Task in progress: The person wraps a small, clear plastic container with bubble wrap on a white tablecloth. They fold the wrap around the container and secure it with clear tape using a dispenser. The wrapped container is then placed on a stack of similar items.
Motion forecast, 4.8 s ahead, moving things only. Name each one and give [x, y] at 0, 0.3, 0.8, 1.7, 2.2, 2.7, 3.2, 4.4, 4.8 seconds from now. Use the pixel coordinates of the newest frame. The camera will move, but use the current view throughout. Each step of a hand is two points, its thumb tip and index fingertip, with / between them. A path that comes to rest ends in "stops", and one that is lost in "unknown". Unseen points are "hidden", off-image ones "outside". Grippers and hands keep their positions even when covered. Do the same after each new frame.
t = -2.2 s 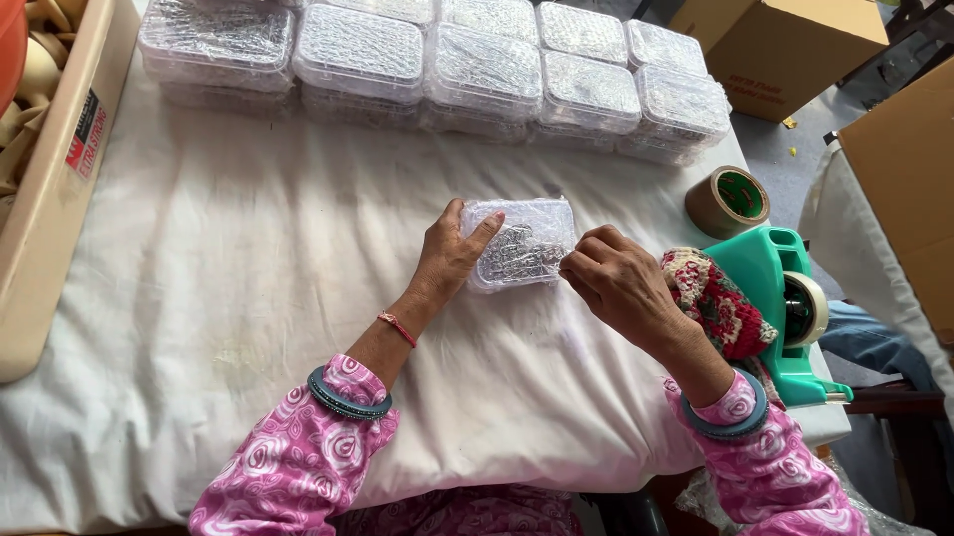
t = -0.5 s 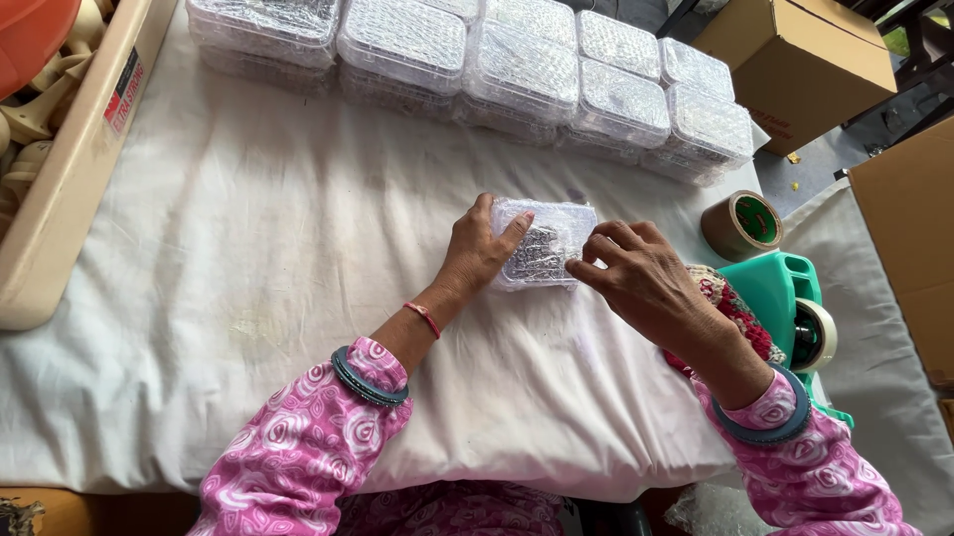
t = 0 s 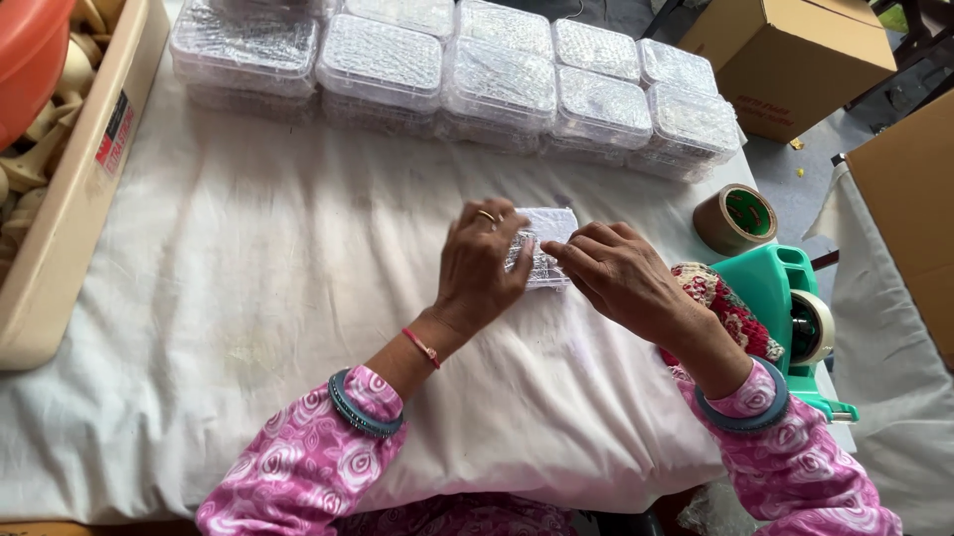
left hand: [527, 243]/[521, 223] [560, 275]/[549, 257] [541, 275]/[529, 276] [572, 281]/[553, 277] [546, 273]/[540, 274] [546, 268]/[548, 261] [544, 259]/[539, 259] [543, 255]/[532, 259] [555, 270]/[546, 269]
right hand: [563, 273]/[545, 247] [561, 265]/[552, 227] [570, 260]/[559, 226] [585, 255]/[584, 235] [570, 270]/[569, 264] [564, 275]/[564, 280] [560, 279]/[558, 282] [564, 270]/[564, 270] [568, 275]/[575, 279]

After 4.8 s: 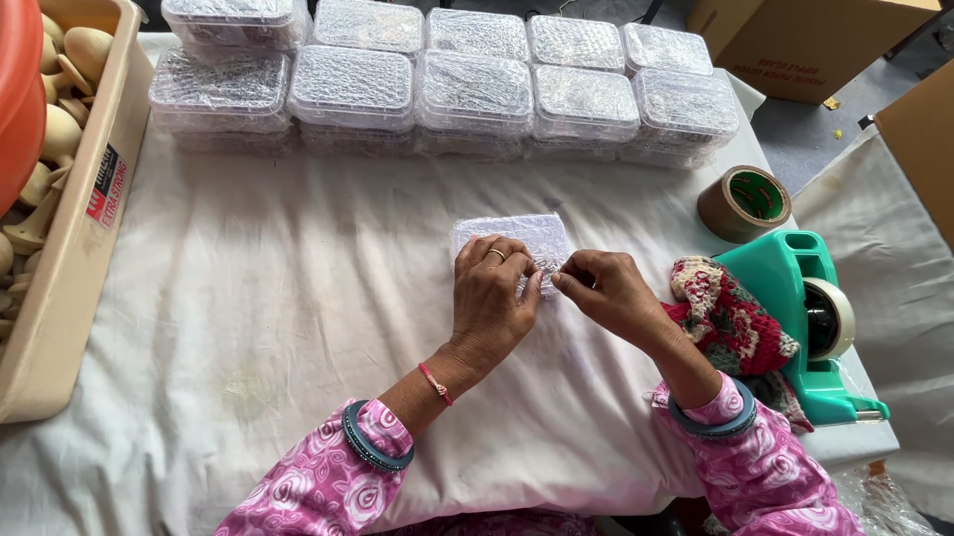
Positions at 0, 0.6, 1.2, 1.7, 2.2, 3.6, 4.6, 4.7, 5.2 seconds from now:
left hand: [537, 275]/[528, 274] [531, 276]/[523, 273] [527, 272]/[519, 271] [529, 270]/[517, 267] [511, 265]/[497, 230] [476, 223]/[455, 201] [475, 225]/[477, 199] [476, 230]/[482, 202] [471, 237]/[479, 204]
right hand: [554, 277]/[563, 280] [546, 278]/[564, 278] [541, 277]/[559, 277] [540, 278]/[561, 280] [555, 262]/[574, 268] [563, 253]/[559, 245] [557, 259]/[554, 225] stops

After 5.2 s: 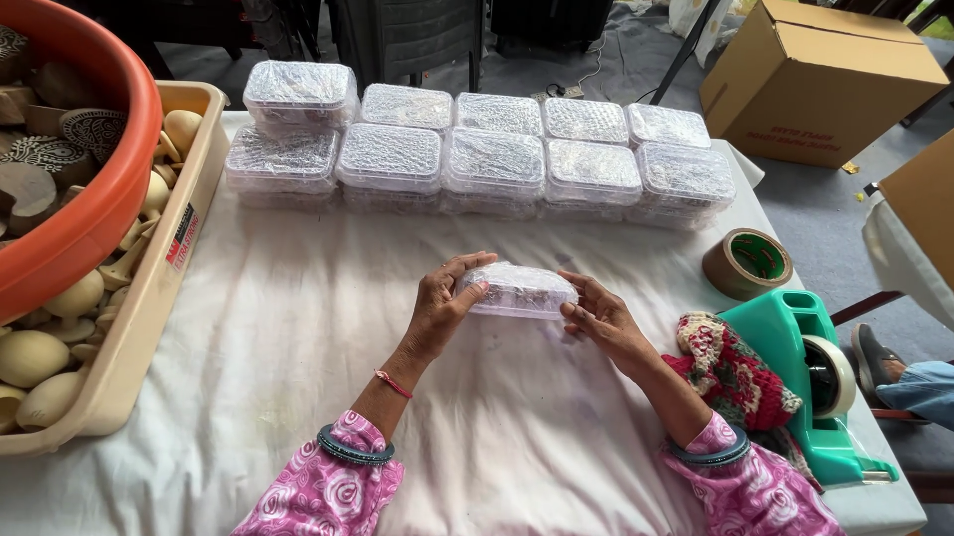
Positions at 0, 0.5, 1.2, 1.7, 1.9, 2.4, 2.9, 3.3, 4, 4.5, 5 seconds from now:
clear plastic container in bubble wrap: [519, 290] [522, 288] [525, 290] [528, 290] [531, 289] [531, 290] [535, 293] [538, 294] [534, 294] [514, 288] [525, 302]
left hand: [484, 286]/[493, 257] [475, 283]/[491, 251] [488, 290]/[494, 255] [489, 289]/[497, 255] [468, 282]/[494, 254] [487, 296]/[497, 258] [489, 300]/[499, 263] [497, 303]/[503, 272] [501, 294]/[502, 275] [458, 263]/[471, 236] [507, 301]/[476, 235]
right hand: [565, 304]/[559, 275] [572, 300]/[562, 276] [572, 303]/[565, 276] [577, 301]/[568, 278] [584, 299]/[573, 279] [582, 299]/[571, 278] [586, 300]/[576, 280] [587, 302]/[577, 286] [584, 302]/[572, 284] [564, 323]/[565, 293] [579, 302]/[573, 273]

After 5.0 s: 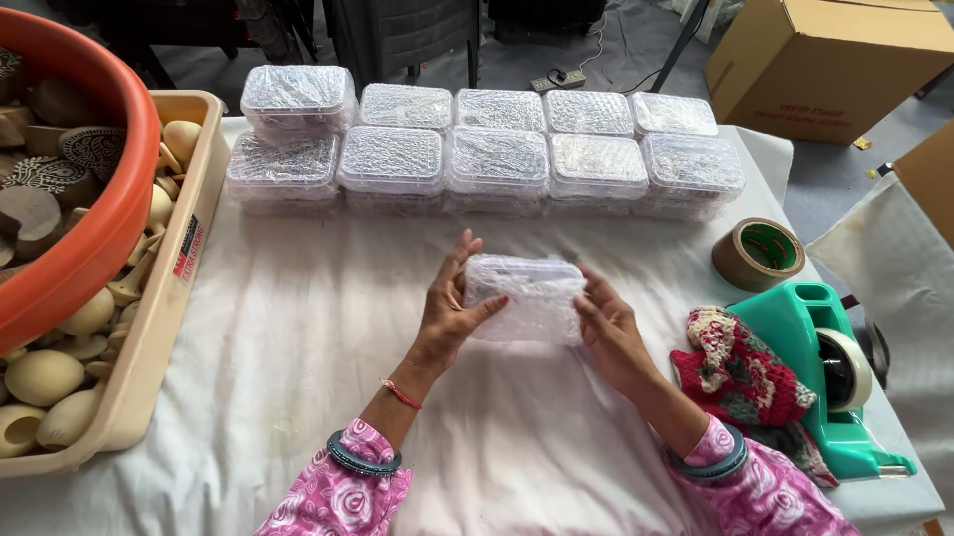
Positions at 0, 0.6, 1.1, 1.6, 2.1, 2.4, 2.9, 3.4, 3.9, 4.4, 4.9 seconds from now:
clear plastic container in bubble wrap: [523, 299] [535, 306] [531, 302] [534, 303] [530, 304] [534, 303] [535, 296] [517, 287] [519, 294] [518, 300] [470, 220]
left hand: [504, 300]/[471, 232] [514, 324]/[494, 249] [508, 316]/[493, 254] [497, 305]/[489, 258] [495, 302]/[489, 263] [506, 304]/[496, 260] [504, 299]/[482, 242] [472, 280]/[483, 256] [480, 281]/[486, 273] [481, 284]/[478, 277] [399, 254]/[423, 254]
right hand: [579, 298]/[572, 267] [580, 297]/[571, 274] [577, 295]/[567, 274] [574, 298]/[567, 275] [571, 309]/[564, 274] [567, 311]/[568, 271] [569, 317]/[580, 267] [564, 315]/[585, 270] [567, 311]/[547, 299] [566, 318]/[547, 307] [529, 227]/[525, 236]

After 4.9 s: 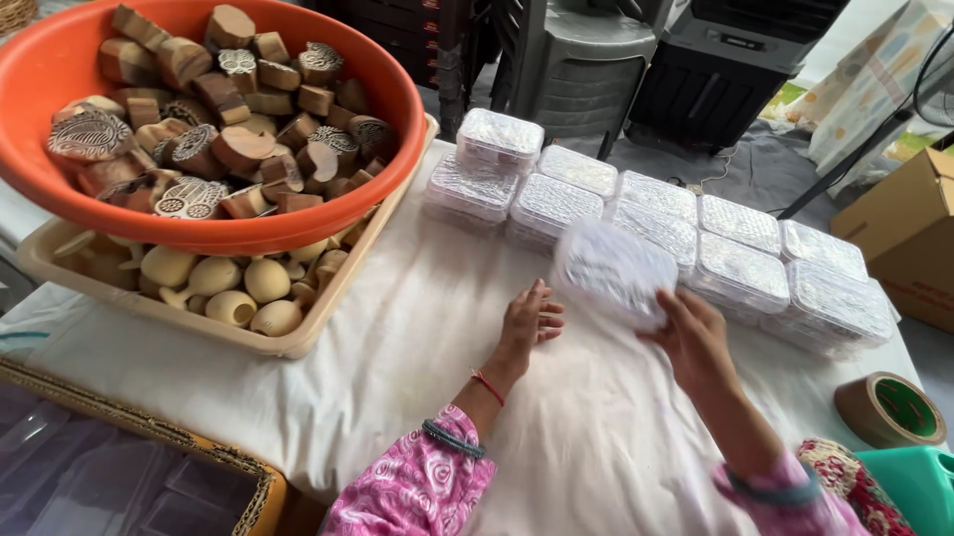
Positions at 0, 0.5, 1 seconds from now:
clear plastic container in bubble wrap: [614, 274] [474, 156] [468, 163]
left hand: [538, 282]/[550, 291] [559, 304]/[563, 312] [564, 305]/[563, 317]
right hand: [668, 296]/[660, 303] [511, 160]/[507, 177] [495, 167]/[519, 166]

